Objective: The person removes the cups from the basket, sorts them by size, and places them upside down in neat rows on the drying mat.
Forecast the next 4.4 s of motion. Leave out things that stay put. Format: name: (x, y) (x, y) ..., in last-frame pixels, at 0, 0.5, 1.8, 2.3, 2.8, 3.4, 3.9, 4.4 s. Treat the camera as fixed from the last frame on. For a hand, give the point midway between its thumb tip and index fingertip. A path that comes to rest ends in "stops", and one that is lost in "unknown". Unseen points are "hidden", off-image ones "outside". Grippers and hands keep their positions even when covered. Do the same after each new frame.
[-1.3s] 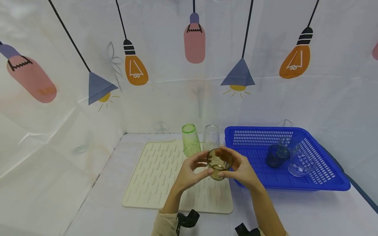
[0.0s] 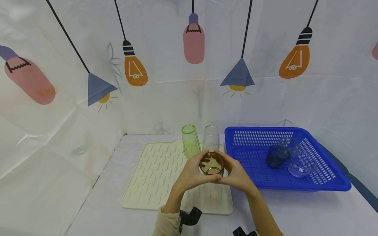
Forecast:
small amber glass: (212, 165) (212, 165) (212, 160) (215, 160) (212, 161) (203, 157) (190, 149) (176, 145)
left hand: (218, 165) (217, 165) (203, 158) (179, 176) (144, 188) (133, 194) (132, 197) (132, 200)
right hand: (214, 166) (211, 167) (218, 162) (222, 160) (218, 160) (208, 154) (194, 147) (178, 143)

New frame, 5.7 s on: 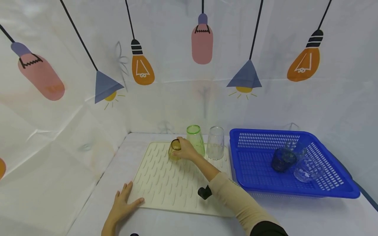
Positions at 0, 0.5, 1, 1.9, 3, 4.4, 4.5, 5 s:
right hand: (175, 146) (173, 147) (173, 146) (181, 148) (277, 151) (292, 155) (285, 151) (232, 139)

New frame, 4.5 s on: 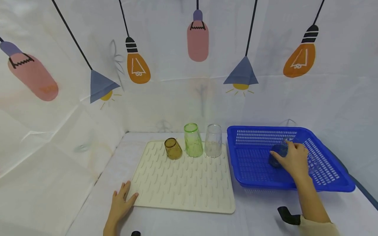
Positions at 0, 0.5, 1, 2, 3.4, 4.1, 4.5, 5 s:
small amber glass: (173, 148) (173, 148) (173, 148) (172, 148) (178, 151) (207, 157) (213, 162) (215, 165)
right hand: (282, 148) (230, 137) (201, 139) (168, 145) (176, 149) (207, 155) (214, 159) (216, 162)

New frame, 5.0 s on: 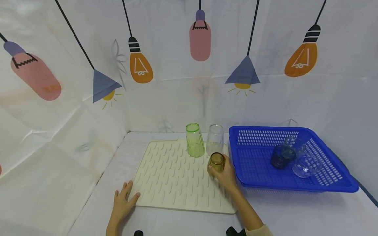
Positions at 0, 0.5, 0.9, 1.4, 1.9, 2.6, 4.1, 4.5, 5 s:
small smoky gray glass: (283, 157) (283, 157) (283, 157) (283, 157) (283, 157) (284, 156) (271, 159) (271, 153) (272, 148)
right hand: (218, 162) (218, 168) (236, 160) (279, 150) (287, 148) (287, 153) (274, 159) (271, 154) (276, 146)

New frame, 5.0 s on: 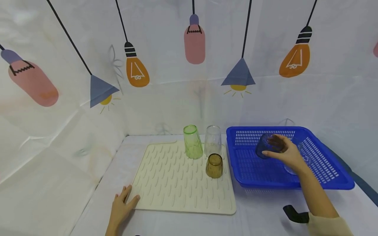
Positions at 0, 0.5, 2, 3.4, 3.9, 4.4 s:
small smoky gray glass: (269, 147) (265, 147) (233, 153) (212, 158) (211, 157) (207, 155)
left hand: (132, 194) (136, 182) (185, 160) (213, 156) (214, 156) (211, 154)
right hand: (272, 145) (267, 145) (234, 151) (213, 157) (211, 158) (217, 159)

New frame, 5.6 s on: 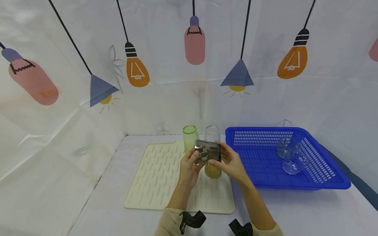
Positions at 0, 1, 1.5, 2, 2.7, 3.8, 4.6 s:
small smoky gray glass: (208, 152) (210, 148) (201, 152) (197, 154) (193, 162) (192, 165) (192, 165)
left hand: (200, 149) (168, 176) (138, 187) (132, 193) stops
right hand: (214, 154) (216, 146) (205, 148) (198, 151) (192, 159) (195, 159) (237, 157)

